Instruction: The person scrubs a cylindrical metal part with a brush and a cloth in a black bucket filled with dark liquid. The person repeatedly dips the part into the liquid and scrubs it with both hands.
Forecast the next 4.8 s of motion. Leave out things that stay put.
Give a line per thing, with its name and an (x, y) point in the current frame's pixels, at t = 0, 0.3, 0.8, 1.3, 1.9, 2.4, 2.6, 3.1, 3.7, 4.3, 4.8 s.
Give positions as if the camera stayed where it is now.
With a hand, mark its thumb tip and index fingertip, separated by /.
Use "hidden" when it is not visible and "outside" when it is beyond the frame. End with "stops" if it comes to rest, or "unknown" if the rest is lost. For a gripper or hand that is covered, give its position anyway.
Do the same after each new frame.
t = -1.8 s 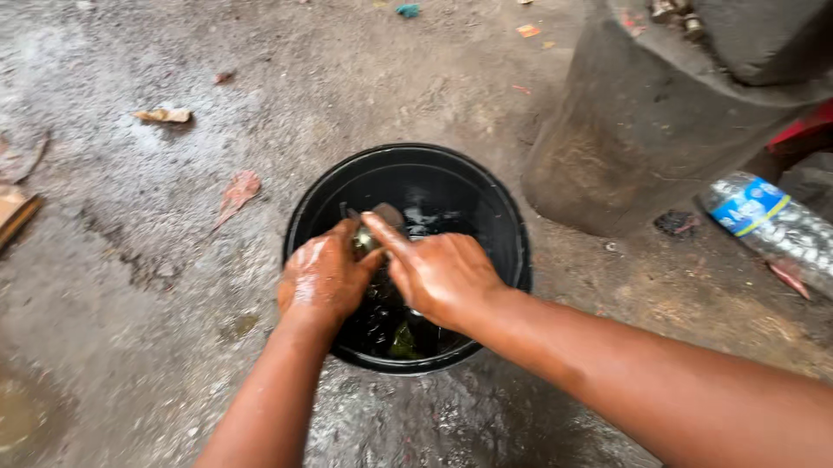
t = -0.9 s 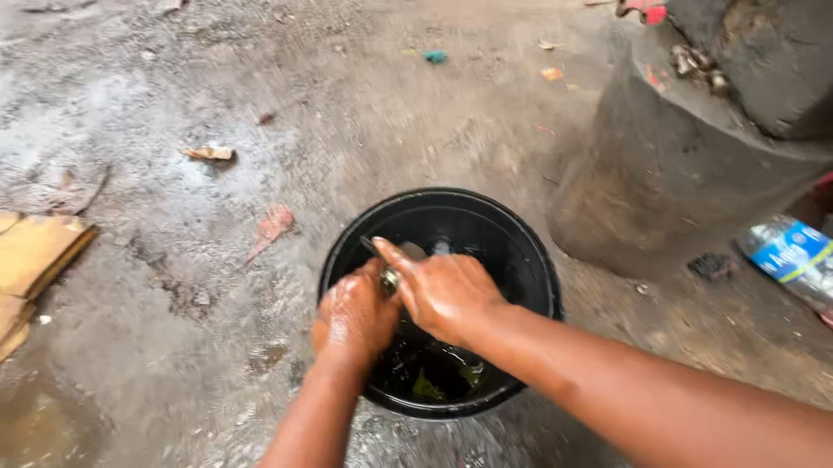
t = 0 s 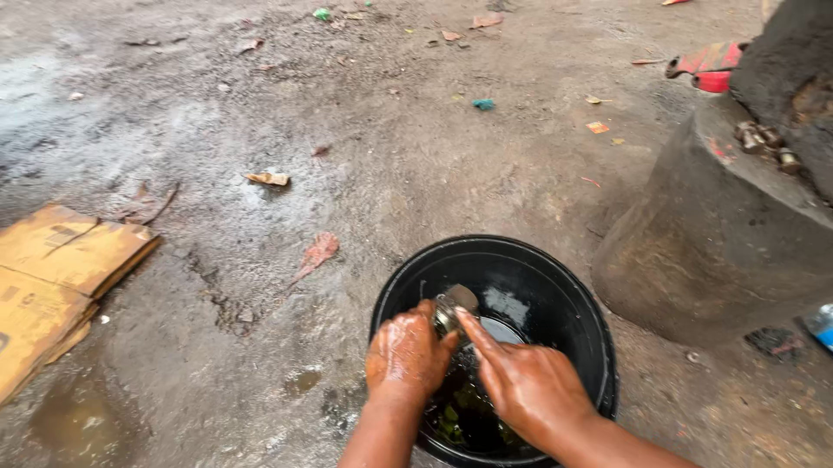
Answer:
flat metal scraping tool: (446, 309) (434, 298) (463, 312) (496, 263) (466, 278) (459, 283) (481, 273) (500, 299) (489, 308) (494, 302) (511, 289)
left hand: (454, 336)/(427, 311) (458, 335)/(433, 311) (457, 336)/(431, 314) (459, 335)/(436, 292) (463, 331)/(437, 309) (463, 325)/(436, 302) (464, 330)/(432, 305) (459, 335)/(434, 309) (457, 331)/(431, 302) stops
right hand: (473, 357)/(452, 292) (471, 348)/(450, 288) (509, 351)/(487, 303) (484, 286)/(494, 287) (459, 301)/(477, 300) (453, 294)/(471, 294) (476, 282)/(483, 291) (485, 320)/(492, 329) (480, 323)/(483, 334) (495, 320)/(488, 321) (493, 302)/(493, 313)

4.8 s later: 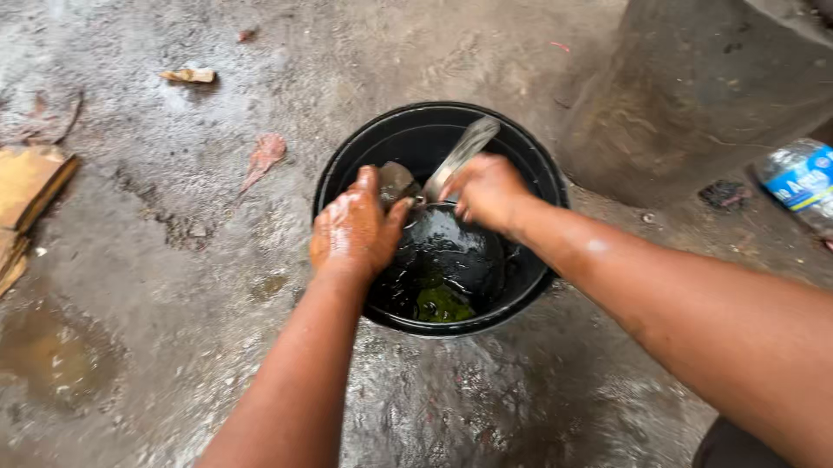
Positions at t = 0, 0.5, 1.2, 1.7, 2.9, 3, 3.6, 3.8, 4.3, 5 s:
flat metal scraping tool: (459, 157) (446, 152) (431, 160) (429, 170) (432, 172) (432, 168) (455, 159) (453, 163) (455, 171) (465, 158)
right hand: (442, 174)/(444, 186) (427, 184)/(426, 193) (425, 186)/(439, 203) (417, 187)/(441, 201) (423, 190)/(442, 187) (423, 187)/(444, 179) (437, 186)/(436, 198) (440, 194)/(436, 203) (446, 190)/(447, 199) (448, 176)/(442, 188)

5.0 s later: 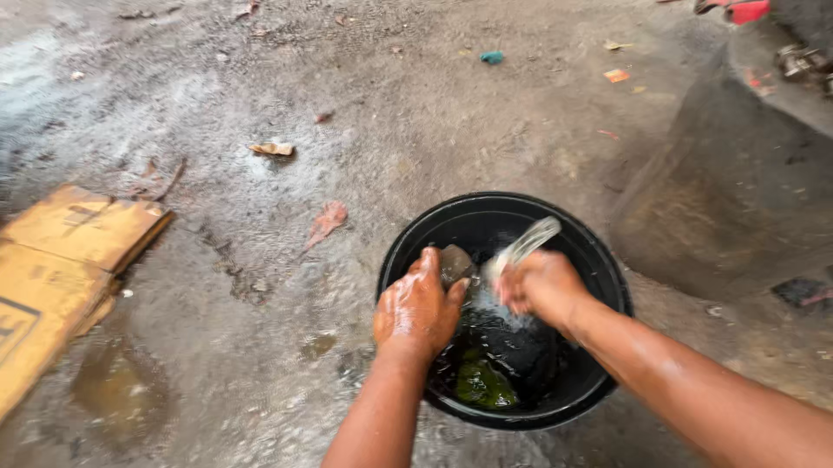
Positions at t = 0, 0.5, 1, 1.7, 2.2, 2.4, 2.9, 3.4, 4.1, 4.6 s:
flat metal scraping tool: (521, 248) (513, 247) (501, 264) (507, 258) (499, 267) (499, 268) (509, 264) (498, 270) (504, 260) (493, 271)
right hand: (503, 264)/(496, 275) (503, 277)/(498, 288) (488, 278)/(488, 289) (490, 275)/(490, 293) (485, 283)/(485, 302) (486, 283)/(489, 302) (482, 289)/(497, 315) (477, 292)/(480, 308) stops

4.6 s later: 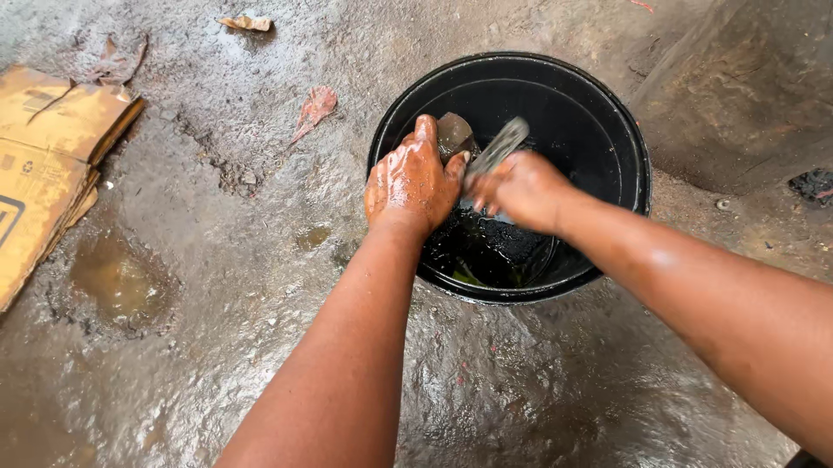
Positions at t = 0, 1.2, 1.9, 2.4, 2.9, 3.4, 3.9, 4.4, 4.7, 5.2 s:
flat metal scraping tool: (495, 152) (505, 122) (506, 126) (497, 131) (511, 120) (517, 122) (507, 125) (507, 131) (507, 126) (511, 124)
right hand: (476, 176)/(480, 196) (481, 160)/(492, 164) (481, 158)/(481, 170) (481, 161)/(489, 174) (486, 156)/(487, 165) (487, 152)/(494, 168) (483, 151)/(486, 168) (491, 159)/(489, 167) (479, 163)/(481, 174) (481, 154)/(485, 170)

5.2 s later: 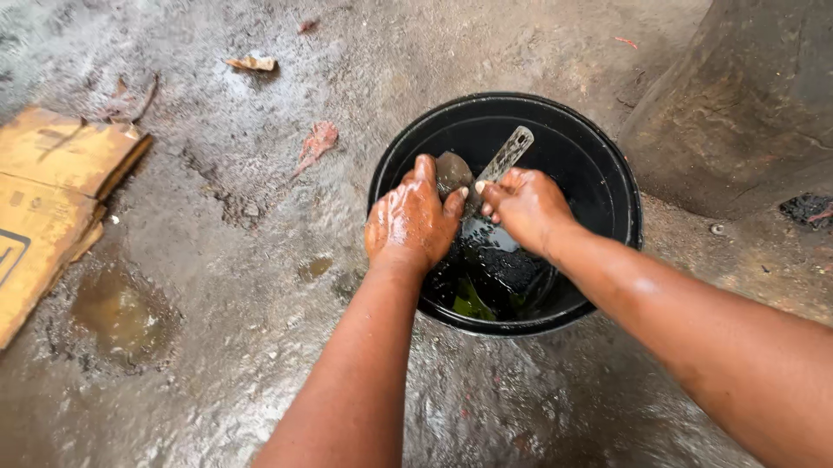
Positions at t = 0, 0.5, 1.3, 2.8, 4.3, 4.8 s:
cylindrical metal part with hex head: (453, 178) (453, 185) (450, 179) (465, 201) (456, 202) (445, 199)
flat metal scraping tool: (502, 161) (490, 179) (496, 177) (531, 154) (684, 206) hidden
left hand: (462, 194)/(428, 180) (463, 197)/(428, 182) (457, 192)/(425, 180) (499, 205)/(430, 163) (471, 214)/(438, 167) (466, 208)/(428, 159)
right hand: (475, 190)/(479, 205) (473, 201)/(482, 218) (483, 202)/(489, 218) (507, 162)/(501, 179) (664, 187)/(694, 205) (484, 262)/(486, 264)

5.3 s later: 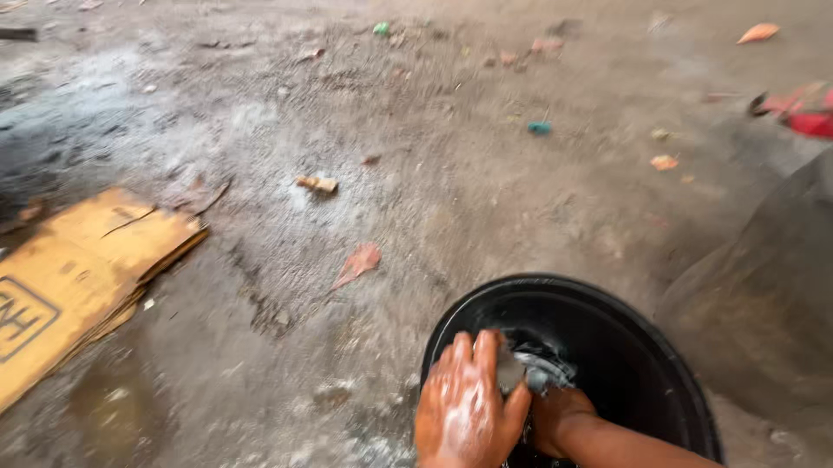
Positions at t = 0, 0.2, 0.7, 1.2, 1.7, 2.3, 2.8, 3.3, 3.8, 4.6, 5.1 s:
cylindrical metal part with hex head: (510, 372) (515, 417) (494, 420) (522, 412) (520, 427) (519, 421) (478, 369) (519, 381) (504, 385) (489, 378) (492, 381)
dark gray scrubbing cloth: hidden hidden hidden (540, 397) (545, 411) (600, 361) (547, 380) (618, 386) (581, 406) (546, 370) (549, 378)
left hand: (520, 395)/(490, 346) (527, 424)/(490, 358) (519, 427)/(484, 377) (535, 438)/(522, 354) outside/(491, 364) (526, 395)/(494, 357) (463, 336)/(458, 331) (476, 335)/(477, 339) (473, 352)/(474, 350) (488, 365)/(473, 339) (490, 363)/(473, 337)
right hand: outside outside outside/(530, 467) (533, 405)/(534, 374) (536, 414)/(583, 405) (608, 331)/(583, 357) (538, 381)/(539, 347) (620, 383)/(628, 364) (596, 404)/(591, 364) (564, 365)/(566, 347) (559, 382)/(560, 357)

